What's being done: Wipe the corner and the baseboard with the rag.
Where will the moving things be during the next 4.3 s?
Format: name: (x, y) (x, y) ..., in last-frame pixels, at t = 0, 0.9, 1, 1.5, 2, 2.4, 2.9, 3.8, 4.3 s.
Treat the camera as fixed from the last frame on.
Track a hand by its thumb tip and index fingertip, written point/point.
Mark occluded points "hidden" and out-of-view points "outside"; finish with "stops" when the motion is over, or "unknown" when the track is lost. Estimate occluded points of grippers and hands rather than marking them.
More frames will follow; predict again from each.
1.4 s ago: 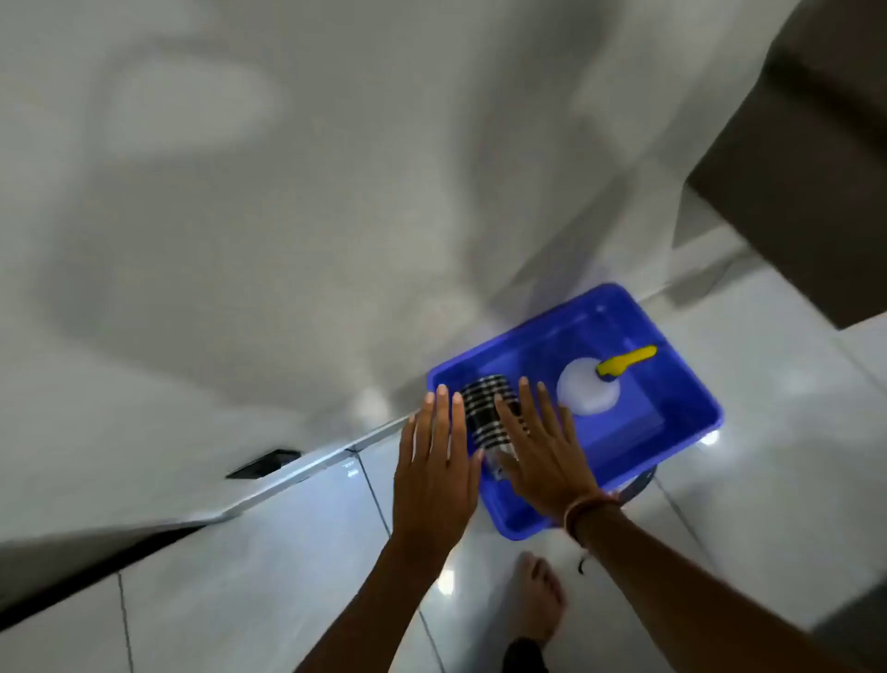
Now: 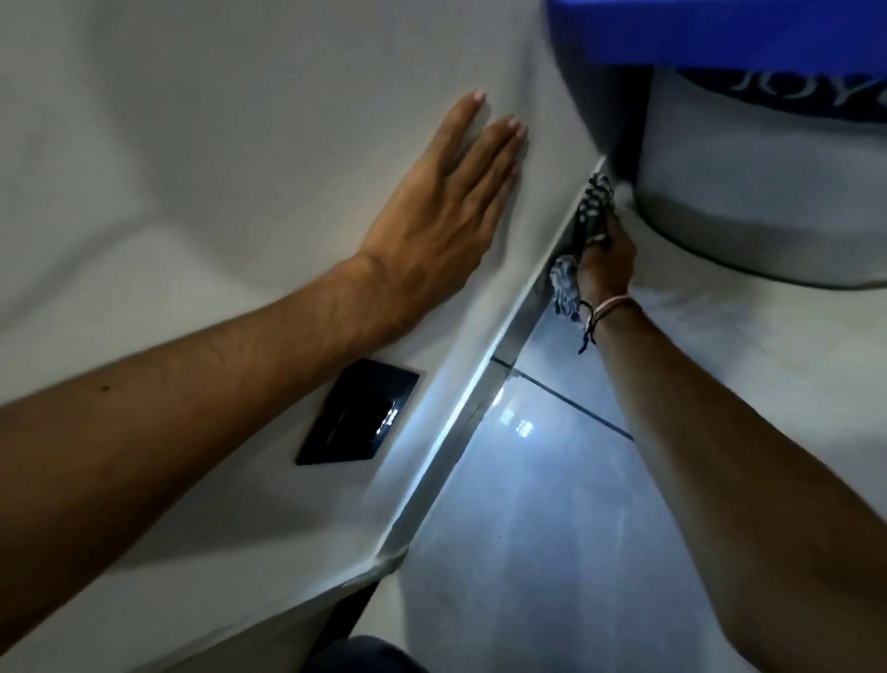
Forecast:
black and white checkered rag: (582, 243) (533, 330) (574, 257) (564, 270) (548, 302) (475, 432) (409, 549) (466, 443) (521, 358)
left hand: (493, 238)/(534, 155) (513, 213)/(548, 147) (515, 213)/(548, 143) (505, 198)/(530, 140) (504, 205)/(540, 135) (468, 258)/(489, 201) (357, 459)/(299, 405) (345, 470)/(286, 434) (358, 468)/(282, 416)
right hand: (592, 249)/(596, 215) (514, 305)/(547, 279) (566, 214)/(590, 202) (545, 242)/(572, 228) (531, 283)/(549, 266) (450, 439)/(484, 393) (364, 579)/(410, 496) (440, 447)/(469, 401) (511, 339)/(527, 317)

